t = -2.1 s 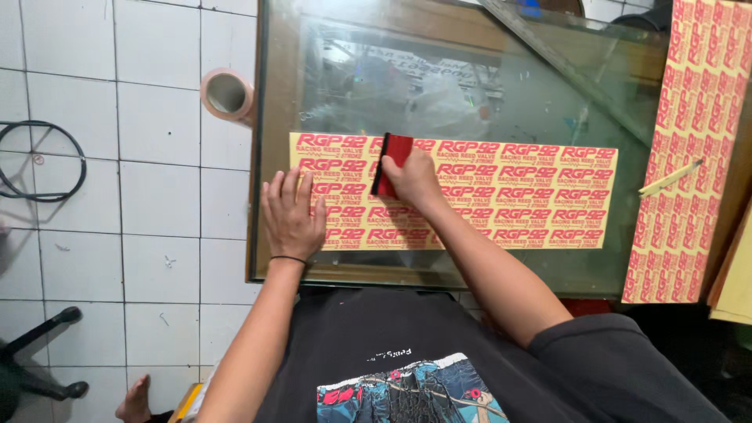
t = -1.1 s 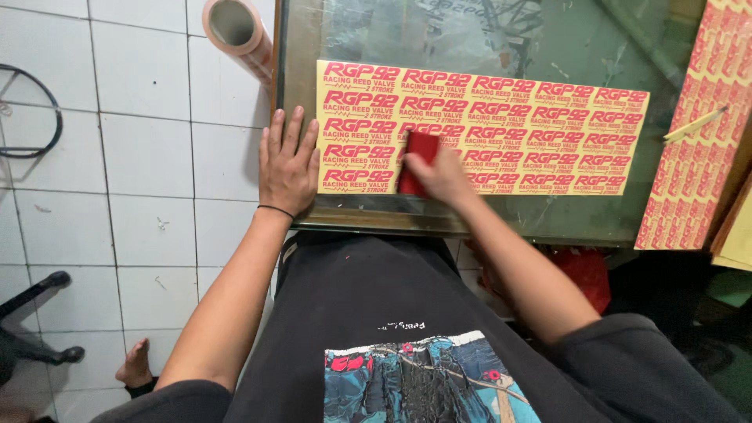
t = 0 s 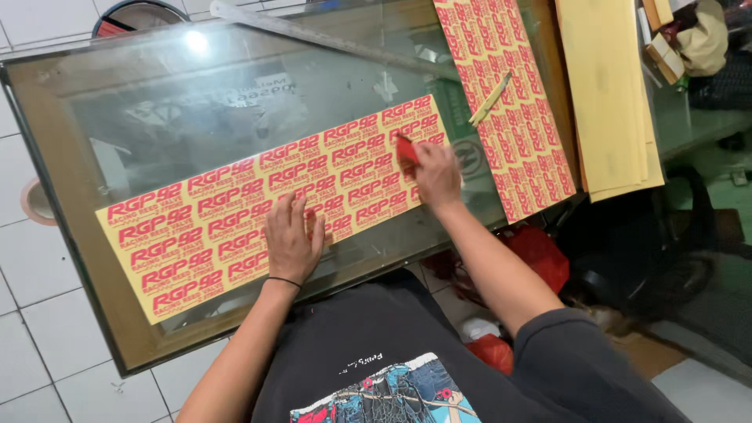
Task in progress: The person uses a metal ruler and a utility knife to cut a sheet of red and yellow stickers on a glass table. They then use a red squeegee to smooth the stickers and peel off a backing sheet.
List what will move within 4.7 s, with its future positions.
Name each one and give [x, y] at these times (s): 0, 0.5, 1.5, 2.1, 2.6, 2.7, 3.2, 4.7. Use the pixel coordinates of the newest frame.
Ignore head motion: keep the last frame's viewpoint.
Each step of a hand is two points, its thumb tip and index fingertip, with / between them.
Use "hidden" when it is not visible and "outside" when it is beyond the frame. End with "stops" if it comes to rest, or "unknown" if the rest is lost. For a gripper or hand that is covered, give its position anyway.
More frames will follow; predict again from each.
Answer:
red squeegee with black edge: [407, 154] [300, 131] [312, 107] stops
yellow utility knife: [491, 98] [491, 98] [401, 68] [353, 8] outside outside [452, 143] [477, 172]
long metal ruler: [335, 43] [335, 43] [335, 43] [333, 5] [495, 6] [482, 14] [438, 105] [450, 120]
left hand: [322, 219]/[305, 198] [308, 114]/[289, 127] [349, 114]/[325, 85] [419, 160]/[402, 130] [498, 190]/[493, 163] [494, 193]/[491, 177] [429, 134]/[416, 103] [456, 147]/[432, 99]
right hand: [420, 164]/[412, 146] [456, 109]/[461, 106] [405, 83]/[409, 70] [359, 29]/[361, 18] outside outside [448, 150]/[454, 139] [463, 188]/[482, 157]

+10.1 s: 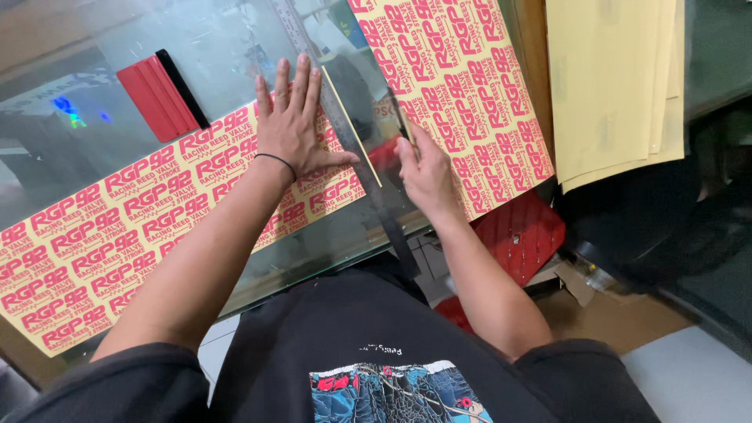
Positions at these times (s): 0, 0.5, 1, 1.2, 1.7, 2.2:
yellow utility knife: [404, 127] [335, 88] [353, 120] [361, 140] [393, 199] [419, 200]
long metal ruler: [334, 112] [330, 106] [337, 111] [337, 113] [344, 122] [334, 127]
right hand: [399, 143]/[400, 126] [344, 100]/[348, 108] [361, 134]/[362, 141] [371, 157]/[371, 160] [398, 217]/[397, 204] [401, 208]/[411, 206]

